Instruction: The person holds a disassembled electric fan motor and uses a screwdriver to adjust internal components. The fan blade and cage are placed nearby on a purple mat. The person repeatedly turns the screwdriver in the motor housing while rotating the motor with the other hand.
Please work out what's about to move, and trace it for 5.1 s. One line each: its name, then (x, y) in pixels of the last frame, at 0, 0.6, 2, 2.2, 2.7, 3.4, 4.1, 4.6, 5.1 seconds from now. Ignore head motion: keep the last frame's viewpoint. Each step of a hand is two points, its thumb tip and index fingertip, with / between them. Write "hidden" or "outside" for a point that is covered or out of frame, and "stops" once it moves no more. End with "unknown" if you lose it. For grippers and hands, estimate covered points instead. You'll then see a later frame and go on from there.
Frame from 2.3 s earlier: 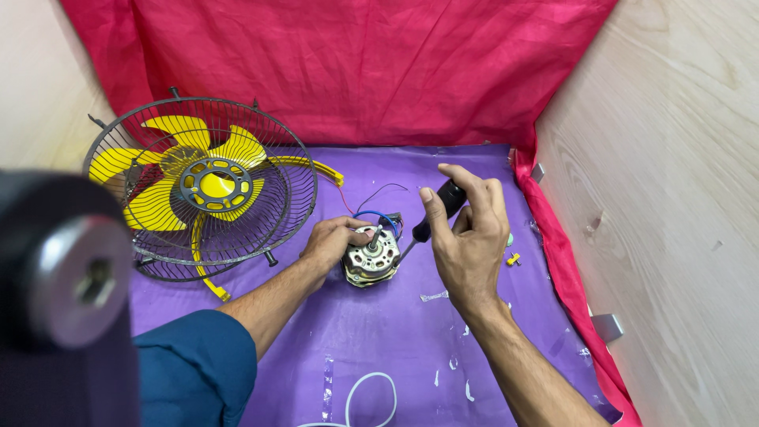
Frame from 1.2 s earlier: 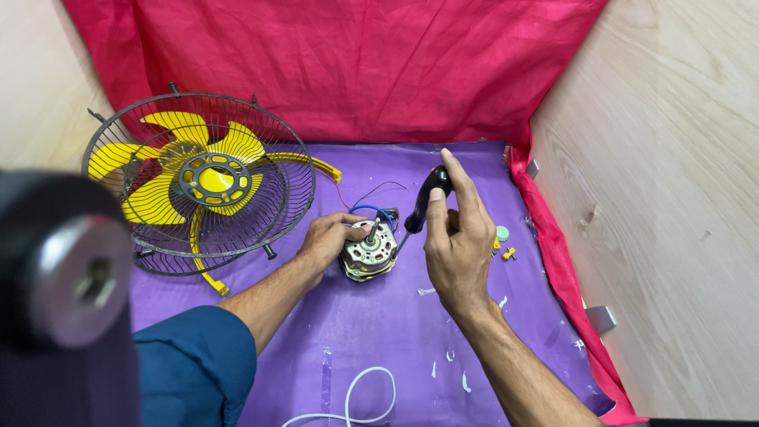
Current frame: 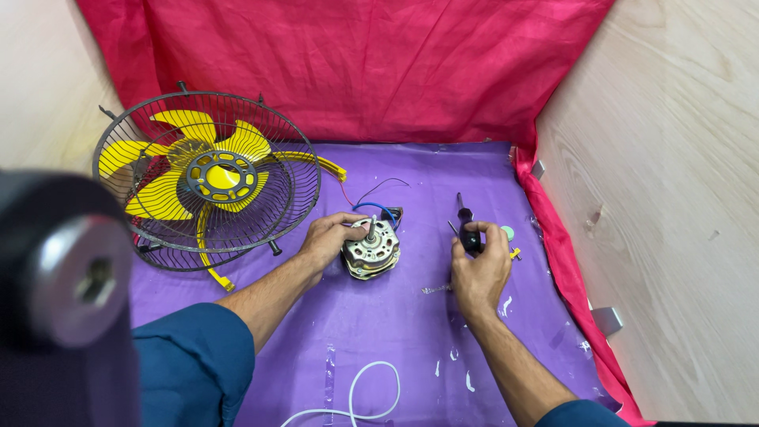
long silver screw: (453, 228) (472, 214) stops
left hand: (366, 232)/(370, 222) (367, 228)/(369, 214) (355, 229)/(354, 223) (355, 230)/(351, 222) (356, 232)/(351, 222) (357, 229)/(354, 225) (357, 228)/(354, 225) (361, 231)/(350, 238) (371, 224)/(369, 227)
right hand: (458, 241)/(472, 232) (382, 249)/(406, 220) (395, 240)/(387, 223) (392, 241)/(376, 222) (393, 242)/(388, 236) (394, 227)/(395, 215) (473, 216)/(478, 219) (372, 234)/(385, 223) (393, 231)/(402, 234)

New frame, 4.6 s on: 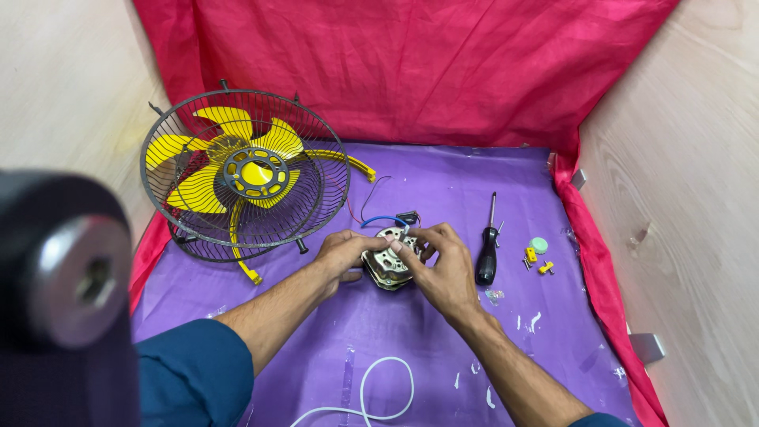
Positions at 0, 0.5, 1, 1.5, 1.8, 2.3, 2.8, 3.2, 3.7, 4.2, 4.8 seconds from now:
metal fan motor with wires: (391, 259) (403, 257) (439, 256) (438, 251) (425, 256) (420, 259) (419, 261) (420, 262) (410, 243) (404, 241) (404, 240)
black-handled screwdriver: (489, 240) (489, 240) (489, 240) (489, 240) (489, 240) (489, 240) (493, 249) (498, 255) (482, 240) (483, 278) (464, 298)
left hand: (385, 241)/(374, 247) (396, 235)/(394, 237) (421, 233)/(409, 224) (414, 227)/(412, 222) (430, 237)/(398, 217) (437, 242)/(409, 225) (440, 241)/(424, 240) (439, 244)/(425, 243) (431, 252)/(402, 210) (434, 251)/(381, 232) (435, 249)/(366, 219)
right hand: (396, 247)/(410, 235) (418, 244)/(428, 247) (473, 243)/(463, 253) (431, 254)/(445, 255) (425, 256)/(435, 250) (466, 254)/(475, 252) (488, 261)/(501, 272) (494, 263)/(491, 284) (484, 242)/(465, 254) (478, 282)/(470, 302) (469, 307)/(452, 322)

